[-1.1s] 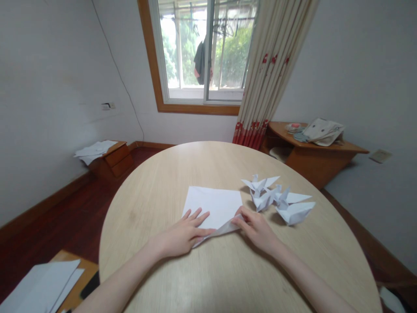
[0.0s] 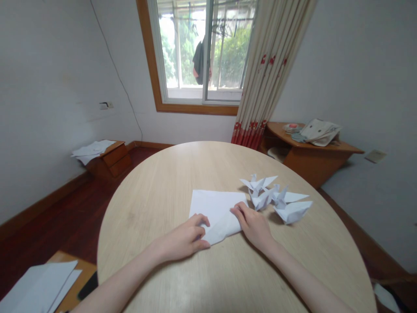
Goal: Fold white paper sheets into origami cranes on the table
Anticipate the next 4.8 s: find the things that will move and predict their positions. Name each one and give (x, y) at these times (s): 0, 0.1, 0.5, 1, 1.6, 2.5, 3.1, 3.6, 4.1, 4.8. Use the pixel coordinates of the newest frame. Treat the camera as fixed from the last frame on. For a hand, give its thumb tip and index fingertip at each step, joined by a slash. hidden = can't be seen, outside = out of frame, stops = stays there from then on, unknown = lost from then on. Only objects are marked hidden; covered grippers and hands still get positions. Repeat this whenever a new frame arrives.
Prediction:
white paper sheet: (214, 216) (214, 216) (212, 215) (212, 216) (212, 220) (211, 220) (210, 220) (208, 219) (202, 216) (202, 216)
left hand: (209, 245)/(202, 249) (209, 243)/(202, 250) (208, 239)/(203, 248) (210, 240)/(206, 242) (207, 251)/(216, 238) (206, 252)/(220, 238) (206, 252)/(219, 236) (208, 242)/(218, 233) (204, 236)/(214, 228) (204, 235)/(215, 227)
right hand: (234, 207)/(234, 214) (234, 207)/(234, 213) (228, 217)/(221, 212) (225, 222)/(223, 224) (228, 223)/(221, 223) (223, 223)/(219, 222) (223, 222)/(220, 222) (225, 220)/(212, 211) (226, 218)/(229, 223) (224, 224)/(230, 231)

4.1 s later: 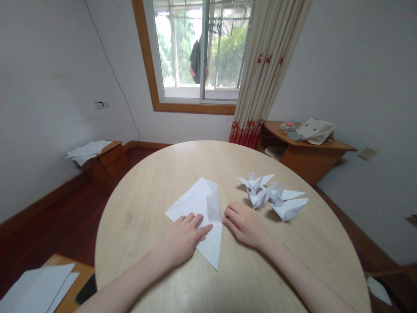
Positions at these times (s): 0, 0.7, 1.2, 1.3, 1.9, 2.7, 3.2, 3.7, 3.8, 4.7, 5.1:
right hand: (225, 217)/(227, 221) (222, 222)/(228, 230) (222, 231)/(225, 238) (222, 233)/(224, 240) (222, 249)/(222, 255) (224, 271)/(225, 277) (216, 233)/(211, 232) (214, 230)/(205, 216) (215, 229)/(204, 215) (227, 217)/(222, 210) (231, 220)/(220, 217)

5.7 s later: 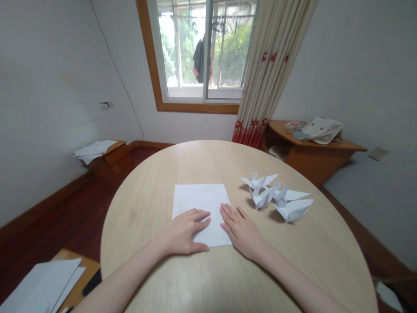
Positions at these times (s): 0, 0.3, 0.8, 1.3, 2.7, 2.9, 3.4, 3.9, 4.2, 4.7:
white paper sheet: (201, 215) (200, 215) (198, 216) (198, 218) (192, 233) (191, 233) (191, 233) (189, 240) (187, 243) (184, 250)
left hand: (208, 252)/(213, 222) (204, 255)/(213, 225) (203, 248)/(205, 247) (203, 240)/(200, 245) (206, 243)/(194, 248) (198, 242)/(199, 247) (210, 240)/(206, 240) (212, 246)/(203, 242) (211, 249)/(201, 241) (210, 250)/(203, 241)
right hand: (222, 224)/(217, 210) (222, 224)/(216, 210) (232, 229)/(211, 220) (217, 242)/(212, 235) (221, 233)/(221, 238) (221, 231)/(219, 236) (219, 231)/(218, 235) (220, 231)/(218, 235) (217, 234)/(219, 235) (218, 235)/(221, 236)

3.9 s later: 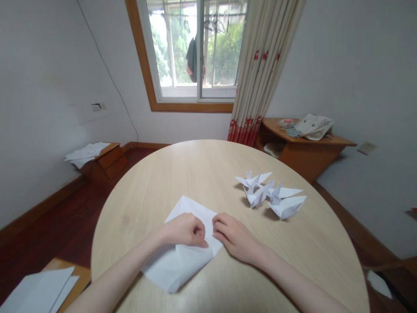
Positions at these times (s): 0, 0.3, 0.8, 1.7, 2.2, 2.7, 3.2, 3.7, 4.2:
white paper sheet: (183, 243) (181, 247) (179, 254) stops
right hand: (215, 233)/(213, 236) (212, 235)/(214, 236) (214, 236)/(216, 237) (214, 233)/(214, 236) (214, 233)/(213, 234) (214, 232)/(214, 232) (218, 241)/(225, 249) (221, 250)/(226, 261) (226, 237)/(230, 245)

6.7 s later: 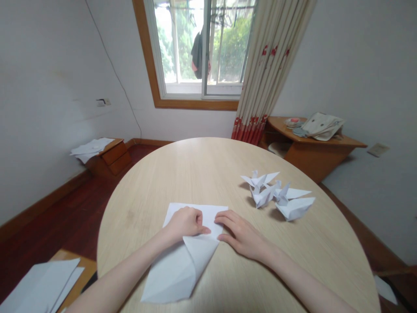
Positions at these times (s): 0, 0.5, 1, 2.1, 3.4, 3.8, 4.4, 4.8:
white paper sheet: (184, 247) (184, 248) (185, 247) (196, 248) (195, 229) (200, 221) (211, 208) (211, 207)
left hand: (208, 231)/(197, 229) (202, 225)/(201, 225) (204, 227)/(210, 221) (211, 241)/(216, 212) (205, 223)/(207, 200) (202, 213)/(204, 201) (210, 243)/(208, 232) (207, 233)/(206, 236)
right hand: (218, 235)/(213, 226) (217, 235)/(209, 226) (218, 234)/(209, 228) (219, 234)/(222, 234) (217, 263)/(204, 240) (217, 257)/(207, 237) (216, 251)/(210, 226) (218, 259)/(211, 230)

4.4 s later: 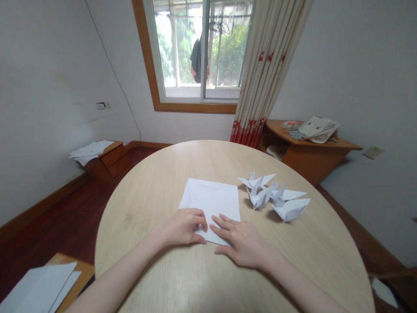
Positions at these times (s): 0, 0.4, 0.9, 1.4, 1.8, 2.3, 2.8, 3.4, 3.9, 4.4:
white paper sheet: (209, 210) (209, 208) (211, 205) (212, 206) (212, 210) (210, 212) (211, 213) (210, 218) (209, 222) (207, 225)
left hand: (208, 245)/(205, 234) (204, 234)/(204, 237) (199, 225)/(198, 228) (202, 220)/(200, 224) (203, 224)/(198, 229) (205, 229)/(199, 234) (206, 233)/(208, 221) (207, 235)/(211, 213) (206, 241)/(210, 216) unknown
right hand: (213, 252)/(208, 228) (215, 260)/(208, 232) (222, 236)/(212, 229) (227, 215)/(232, 227) (230, 210)/(231, 216) (219, 221)/(213, 210) (218, 221)/(215, 218) (220, 222)/(216, 220) (220, 223)/(216, 222) (221, 225)/(215, 224)

